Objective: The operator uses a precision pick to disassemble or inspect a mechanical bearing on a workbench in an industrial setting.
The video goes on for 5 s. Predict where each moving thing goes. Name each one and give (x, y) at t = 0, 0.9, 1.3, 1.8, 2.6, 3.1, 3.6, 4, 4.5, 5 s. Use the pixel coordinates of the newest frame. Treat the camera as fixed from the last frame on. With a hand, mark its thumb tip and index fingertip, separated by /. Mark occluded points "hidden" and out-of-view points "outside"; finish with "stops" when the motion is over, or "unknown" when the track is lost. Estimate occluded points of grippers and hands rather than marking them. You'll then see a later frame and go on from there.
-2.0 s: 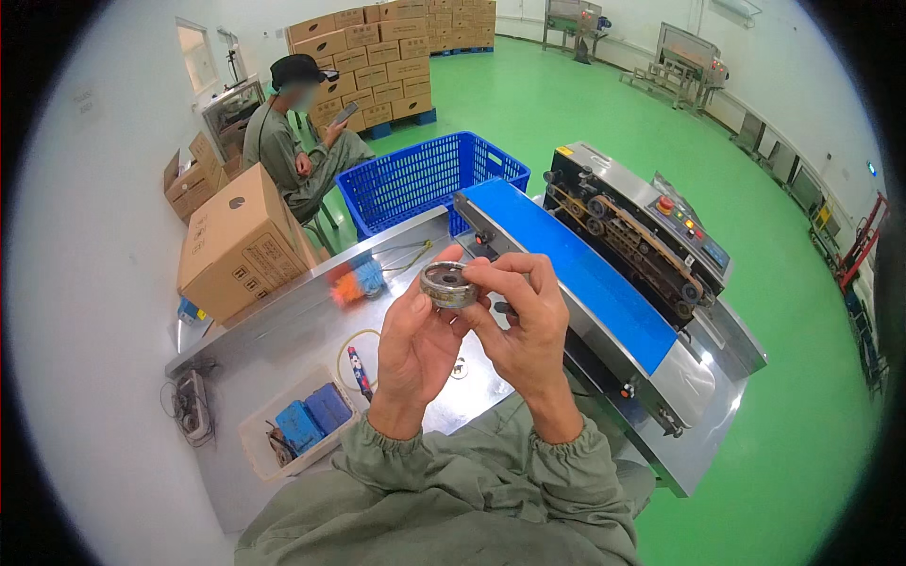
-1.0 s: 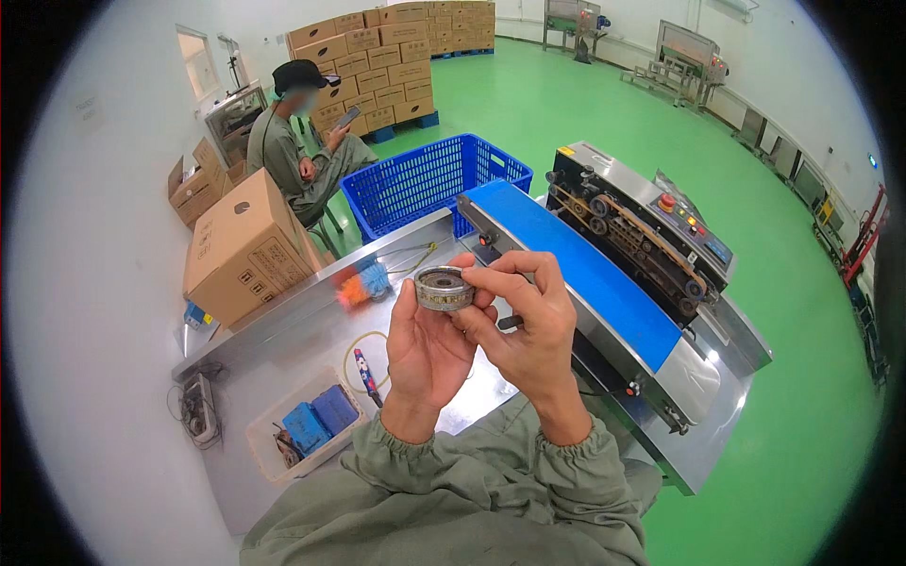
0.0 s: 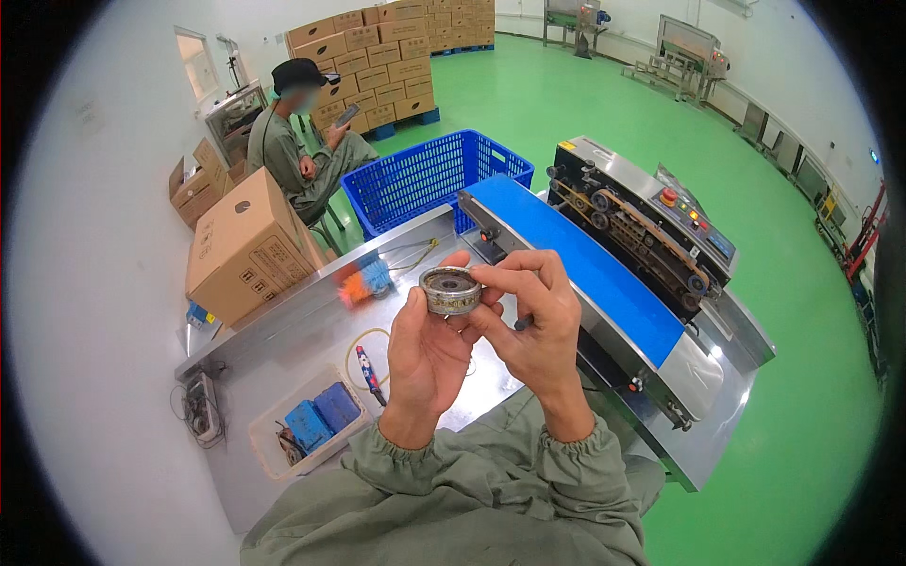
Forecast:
round metal bearing: (452, 290) (453, 292) (451, 290) (449, 296) (448, 298) (451, 301) (430, 314) (438, 321) (437, 341) (433, 340)
black-handled precision pick: (522, 323) (525, 324) (524, 321) hidden hidden (522, 336) (583, 360) (537, 338) (525, 356) (519, 359)
left hand: (405, 288)/(457, 255) (414, 294)/(460, 257) (419, 298)/(458, 258) (419, 311)/(454, 262) (448, 318)/(456, 262) (441, 320)/(451, 261) (427, 345)/(432, 264) (431, 360)/(435, 270) (438, 390)/(431, 275) (432, 389)/(426, 275)
right hand: (471, 311)/(481, 270) (472, 312)/(484, 273) (472, 312)/(482, 272) (469, 315)/(479, 275) (472, 317)/(480, 277) (472, 323)/(483, 285) (656, 344)/(521, 339) (502, 360)/(502, 337) (482, 367)/(485, 348) (476, 372)/(477, 354)

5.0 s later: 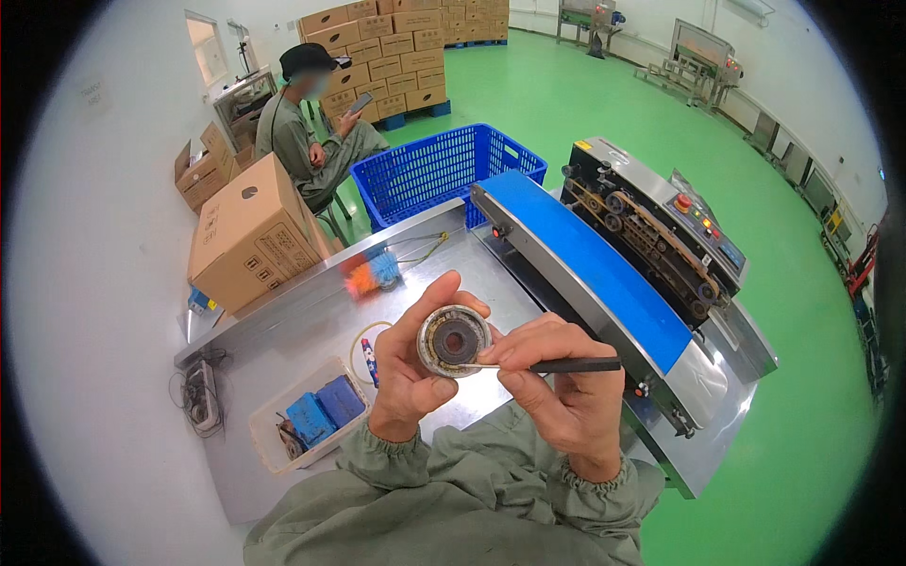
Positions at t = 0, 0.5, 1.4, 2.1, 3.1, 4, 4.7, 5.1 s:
round metal bearing: (454, 341) (447, 337) (448, 321) (444, 309) (451, 317) (412, 302) (384, 282) (389, 281)
black-handled precision pick: (545, 365) (533, 363) (526, 336) (574, 360) (544, 359) (545, 349) (460, 390) (466, 381)
tiny metal piece: hidden hidden hidden hidden (482, 335) (485, 333) (454, 374) (446, 384)
left hand: (452, 393)/(449, 273) (445, 385)/(439, 271) (433, 361)/(447, 269) (438, 344)/(441, 260) (483, 357)/(422, 281) (417, 346)/(379, 262) (352, 310)/(371, 246) (358, 309)/(377, 248)
right hand: (499, 376)/(503, 358) (489, 370)/(490, 351) (485, 349)/(486, 330) (524, 346)/(529, 331) (488, 340)/(508, 324) (491, 342)/(513, 331) (451, 395)/(457, 387) (459, 377)/(463, 372)

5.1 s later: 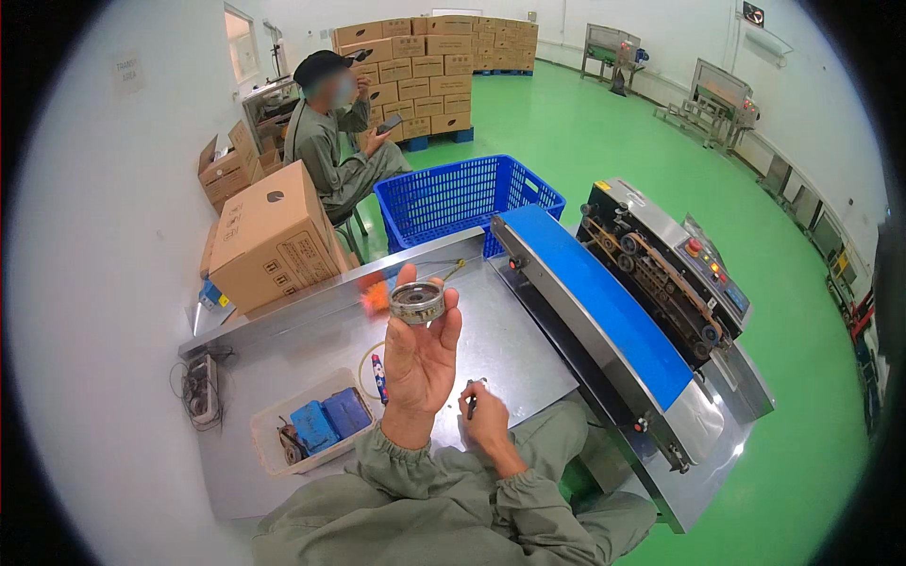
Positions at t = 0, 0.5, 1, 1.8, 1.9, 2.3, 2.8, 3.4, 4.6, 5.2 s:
round metal bearing: (418, 301) (463, 320) (473, 332) (477, 333) (471, 329) (453, 311) (416, 279) (331, 284) (326, 286) (241, 309)
black-handled precision pick: (471, 405) (532, 350) (535, 354) (544, 357) (543, 357) (531, 391) (525, 413) (510, 409) (501, 394) (501, 394)
left hand: (387, 325)/(408, 268) (433, 342)/(449, 281) (448, 361)/(457, 287) (448, 357)/(463, 290) (446, 352)/(462, 288) (429, 327)/(446, 279) (393, 292)/(405, 247) (309, 302)/(324, 252) (299, 303)/(316, 252) (221, 336)/(238, 274)
right hand: (465, 400)/(470, 396) (483, 353)/(513, 316) (486, 356)/(517, 323) (497, 356)/(518, 323) (508, 356)/(525, 324) (520, 379)/(519, 385) (516, 403)/(518, 406) (501, 415)/(512, 396) (501, 417)/(506, 409) (506, 416)/(508, 402)

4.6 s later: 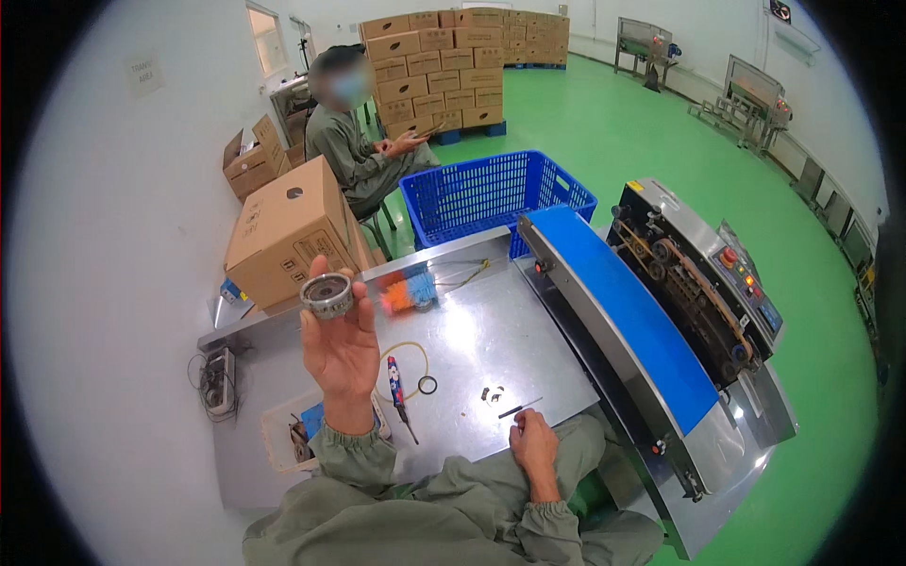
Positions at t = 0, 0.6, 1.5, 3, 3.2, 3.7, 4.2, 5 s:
round metal bearing: (327, 296) (243, 317) (416, 388) (466, 372) stops
light blue plastic case: (311, 422) (311, 422) (311, 422) (330, 428) (330, 425) (323, 427) stops
left hand: (296, 315)/(317, 261) (219, 345)/(239, 283) (390, 402)/(435, 347) (342, 428)/(330, 401) (339, 430)/(311, 405) (325, 439)/(298, 407) (322, 437)/(297, 404) (333, 439)/(295, 406)
right hand: (515, 428)/(521, 420) (520, 427)/(524, 413) (414, 423)/(405, 350) (471, 387)/(480, 358) (494, 402)/(504, 378) (509, 411)/(517, 402) (525, 412)/(532, 396) (527, 416)/(531, 406)

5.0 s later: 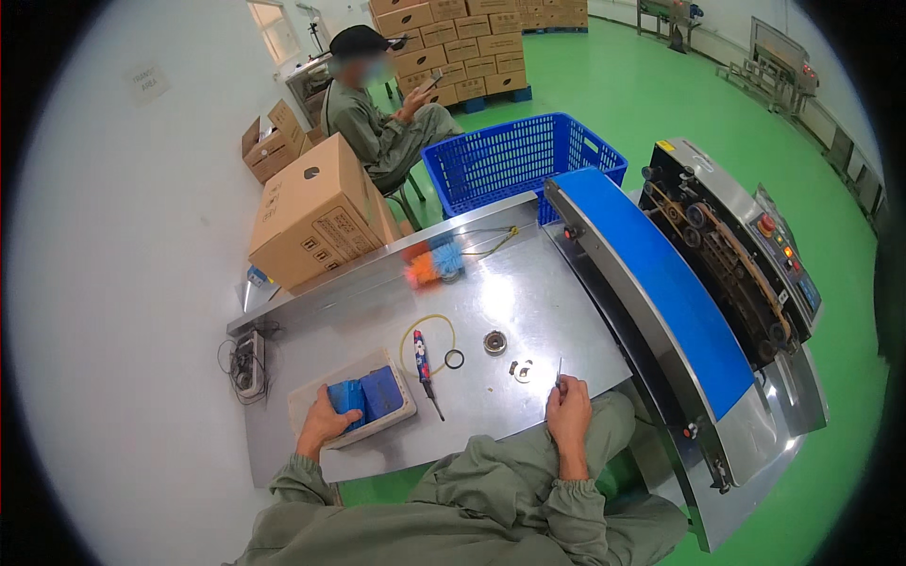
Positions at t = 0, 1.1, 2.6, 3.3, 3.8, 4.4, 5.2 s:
black-handled precision pick: (559, 379) (576, 381) (571, 391) (573, 391) (574, 392) (581, 391) (582, 384)
left hand: (359, 416)/(321, 385) (339, 412)/(306, 378) (368, 408)/(338, 386) (354, 420)/(321, 391) (338, 413)/(311, 390) (318, 415)/(302, 392) (326, 418)/(307, 390)
right hand: (556, 390)/(561, 380) (567, 388)/(572, 382) (576, 388)/(582, 383) (576, 388)/(581, 383) (577, 388)/(583, 383) (588, 388)/(592, 384) (590, 390)/(594, 383)

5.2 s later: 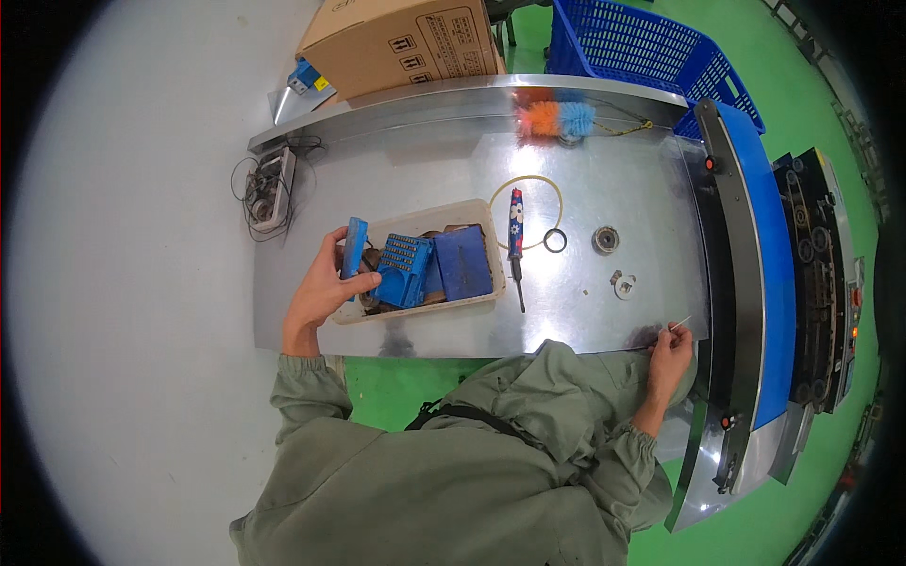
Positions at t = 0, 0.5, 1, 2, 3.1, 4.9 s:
light blue plastic case: (399, 270) (397, 264) (406, 259) (384, 254) (458, 248) (453, 256)
light blue plastic case: hidden hidden hidden (426, 290) (426, 290) (653, 329)
left hand: (379, 278)/(353, 231) (416, 283)/(366, 240) (421, 284)/(378, 247) (398, 268)/(355, 241) (476, 248)/(418, 225) (620, 332)/(620, 309)
right hand: (666, 331)/(670, 326) (666, 330)/(669, 326) (664, 332)/(667, 327) (663, 330)/(666, 325) (661, 333)/(665, 329) (624, 349)/(628, 341)

